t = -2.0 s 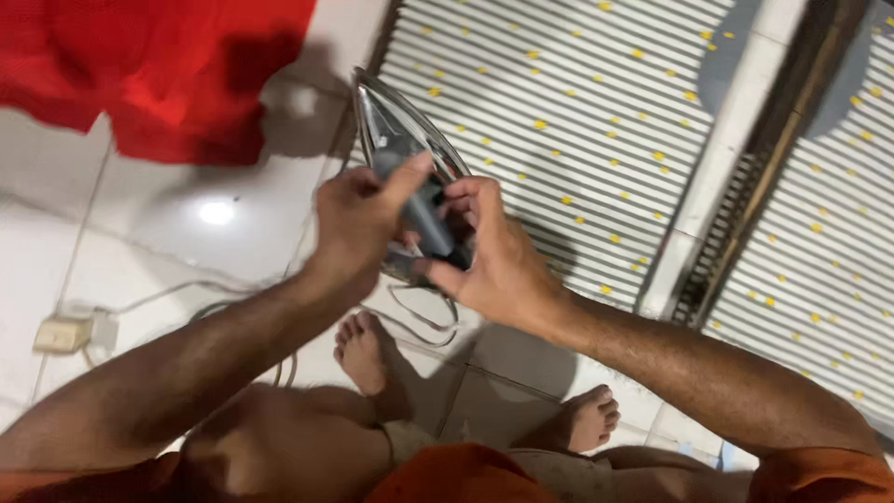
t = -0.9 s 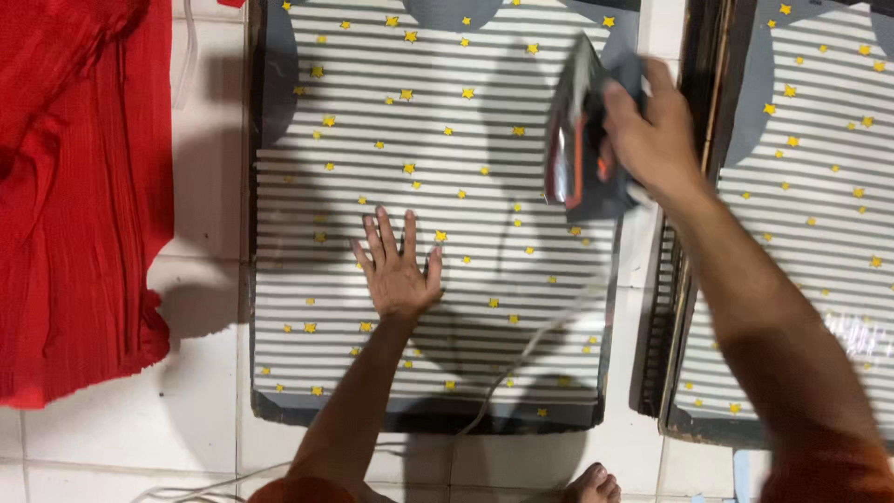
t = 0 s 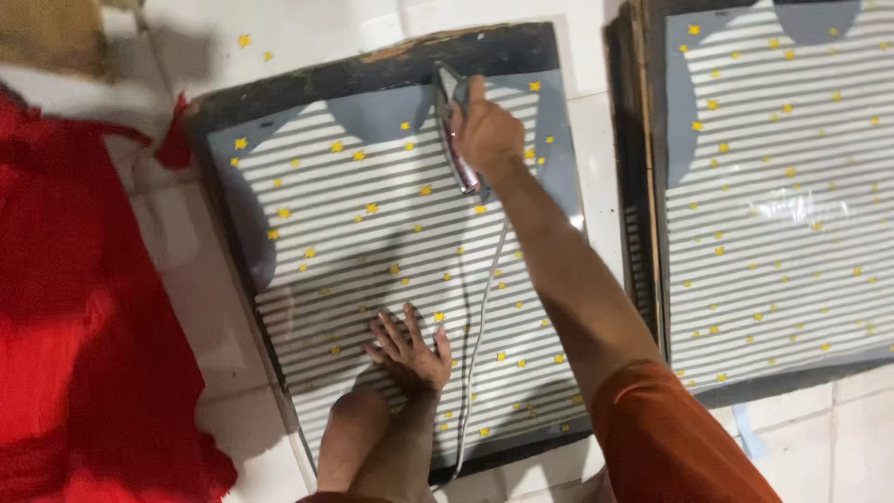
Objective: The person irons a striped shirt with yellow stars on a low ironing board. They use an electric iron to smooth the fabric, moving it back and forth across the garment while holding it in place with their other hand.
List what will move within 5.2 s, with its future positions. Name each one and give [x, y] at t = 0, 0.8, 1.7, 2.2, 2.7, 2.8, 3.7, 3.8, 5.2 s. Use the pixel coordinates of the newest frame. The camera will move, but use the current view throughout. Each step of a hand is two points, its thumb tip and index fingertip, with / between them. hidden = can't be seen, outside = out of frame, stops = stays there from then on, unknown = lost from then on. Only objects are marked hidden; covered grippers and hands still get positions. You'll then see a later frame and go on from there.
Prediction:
grey and chrome electric iron: [465, 136] [531, 165] [526, 172] [527, 173] [494, 181] [494, 180] [470, 145] [470, 144] [437, 196]
left hand: [439, 328]/[405, 306] [452, 325]/[419, 302] [446, 330]/[411, 309] [448, 338]/[412, 316] [446, 334]/[412, 315] [447, 335]/[412, 314] [441, 333]/[406, 310] [440, 331]/[404, 309] [394, 357]/[356, 353]
right hand: [453, 105]/[475, 84] [523, 145]/[538, 131] [527, 142]/[548, 135] [528, 144]/[556, 125] [489, 159]/[517, 130] [489, 158]/[518, 130] [466, 113]/[490, 90] [461, 115]/[487, 92] [425, 175]/[441, 159]

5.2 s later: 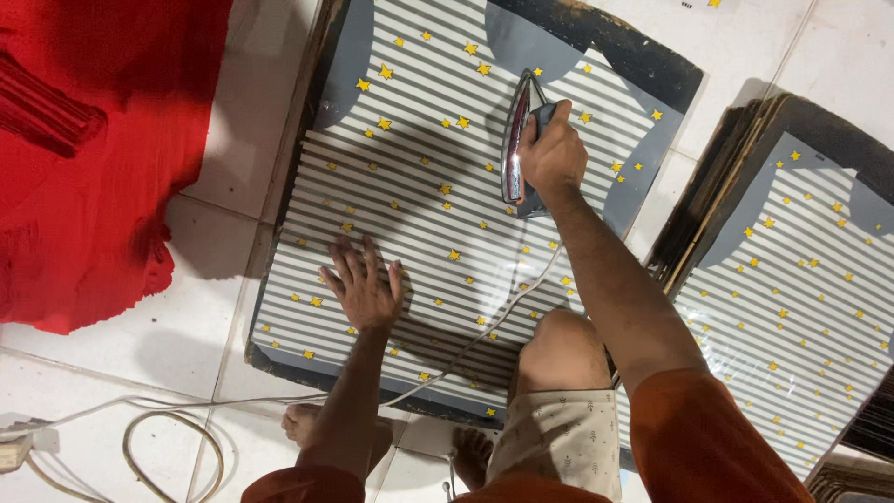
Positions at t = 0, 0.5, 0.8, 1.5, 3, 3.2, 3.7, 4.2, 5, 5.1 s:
grey and chrome electric iron: [528, 145] [529, 143] [524, 130] [480, 65] [463, 137] [459, 133] [455, 135] [418, 76] [369, 45] [368, 44]
left hand: [398, 261]/[367, 236] [396, 263]/[368, 236] [396, 261]/[367, 234] [395, 257]/[366, 230] [357, 253]/[329, 240] [328, 265]/[288, 250] [256, 255]/[241, 268] stops
right hand: [533, 120]/[552, 116] [534, 119]/[554, 114] [524, 97]/[546, 88] [473, 36]/outside [454, 125]/[474, 103] [453, 125]/[471, 104] [454, 124]/[472, 105] [427, 28]/[448, 34] outside/[400, 11] outside/[401, 9]

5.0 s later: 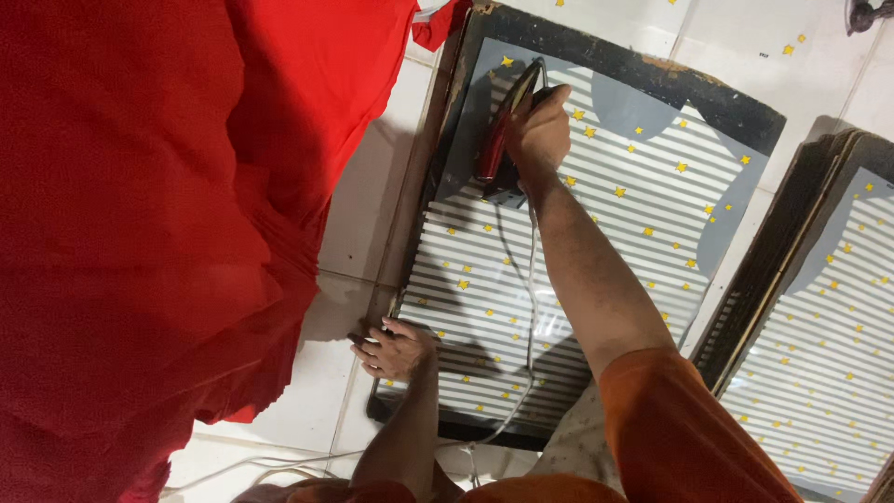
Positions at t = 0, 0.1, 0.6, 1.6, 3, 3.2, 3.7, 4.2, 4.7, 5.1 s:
grey and chrome electric iron: [514, 134] [514, 133] [517, 132] [505, 197] [485, 228] [488, 228] [486, 227] [496, 235] [560, 242] [559, 241]
left hand: [385, 321]/[371, 330] [387, 322]/[373, 330] [385, 321]/[372, 330] [387, 323]/[372, 330] [448, 332]/[415, 311] [447, 333]/[415, 310] [445, 332]/[414, 310] [449, 334]/[414, 311] [450, 333]/[416, 311] [461, 338]/[415, 310]
right hand: [529, 88]/[543, 102] [530, 94]/[546, 101] [533, 97]/[548, 100] [519, 173]/[536, 164] [485, 209]/[499, 207] [486, 208]/[499, 205] [484, 210]/[499, 206] [506, 215]/[515, 207] [560, 233]/[574, 219] [557, 230]/[574, 218]

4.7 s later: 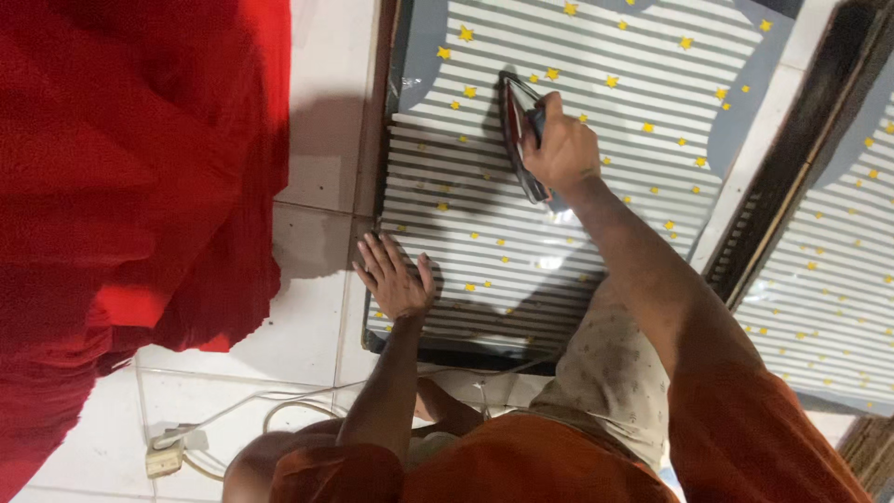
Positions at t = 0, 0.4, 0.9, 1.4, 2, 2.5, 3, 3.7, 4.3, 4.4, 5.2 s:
grey and chrome electric iron: [531, 141] [529, 140] [527, 134] [593, 156] [620, 159] [635, 150] [679, 172] [674, 165] [706, 170] [724, 163] [719, 162]
left hand: [420, 255]/[382, 235] [433, 259]/[382, 234] [500, 263]/[468, 231] [511, 265]/[478, 230] [506, 262]/[486, 233] [555, 257]/[519, 232] [558, 258]/[525, 232] [587, 255]/[560, 226] [586, 258]/[561, 227] [589, 256]/[562, 225] [584, 272]/[559, 244]
right hand: [530, 131]/[545, 112] [526, 127]/[545, 111] [528, 129]/[546, 108] [592, 133]/[605, 124] [614, 141]/[636, 120] [616, 140]/[634, 110] [678, 154]/[696, 144] [672, 153]/[690, 143] [715, 143]/[727, 135] [733, 138]/[749, 133] [726, 138]/[742, 134]

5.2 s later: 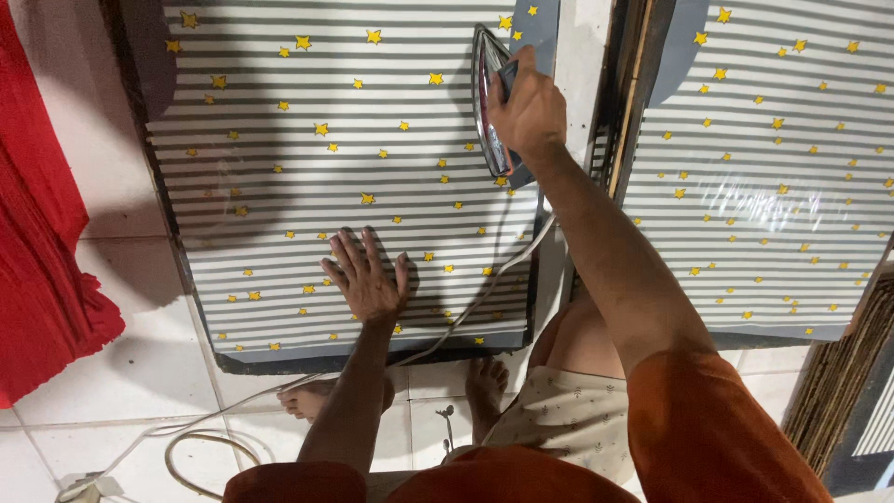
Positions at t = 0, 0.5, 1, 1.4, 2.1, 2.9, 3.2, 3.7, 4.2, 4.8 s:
grey and chrome electric iron: [500, 105] [512, 155] [514, 161] [511, 160] [513, 213] [510, 214] [464, 200] [455, 194] [458, 194] [413, 231]
left hand: [402, 255]/[364, 229] [400, 261]/[362, 233] [382, 265]/[344, 242] [342, 302]/[296, 300] [343, 305]/[296, 301] [375, 315]/[299, 284] [373, 312]/[295, 285] stops
right hand: [494, 75]/[513, 67] [513, 130]/[529, 125] [513, 137]/[531, 129] [514, 136]/[528, 131] [514, 193]/[531, 188] [511, 196]/[528, 188] [456, 186]/[471, 170] [447, 183]/[464, 170] [450, 183]/[467, 169] [401, 223]/[411, 204]

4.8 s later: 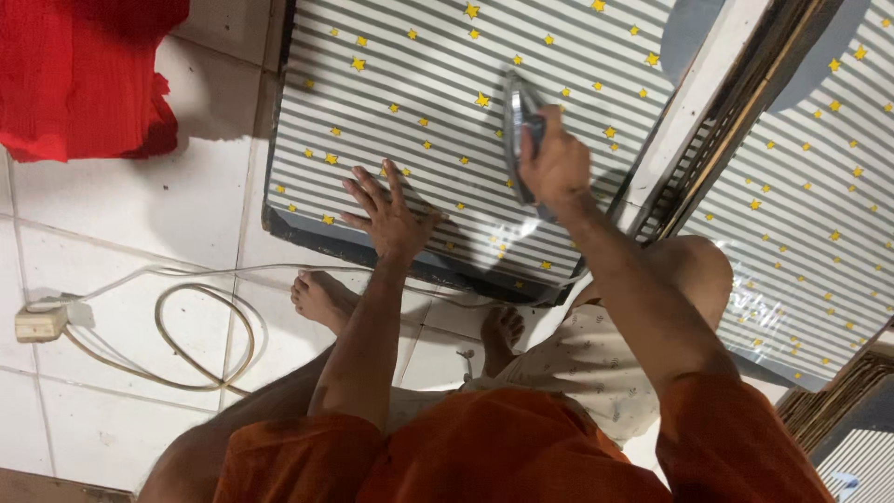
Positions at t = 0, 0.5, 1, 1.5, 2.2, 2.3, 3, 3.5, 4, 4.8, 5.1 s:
grey and chrome electric iron: [528, 145] [498, 141] [497, 142] [492, 144] [470, 23] [467, 8] [463, 9] outside outside [328, 9] [329, 12]
left hand: [439, 218]/[385, 162] [396, 201]/[317, 176] [392, 235]/[318, 179] [391, 231]/[315, 177] [362, 168]/[312, 151] [364, 168]/[314, 149] [360, 168]/[312, 151] [361, 169]/[312, 151] [296, 163]/[249, 164] [300, 170]/[252, 166] [302, 171]/[252, 167]
right hand: [521, 133]/[536, 118] [492, 127]/[506, 114] [491, 129]/[506, 118] [484, 131]/[501, 118] outside outside outside outside outside outside outside

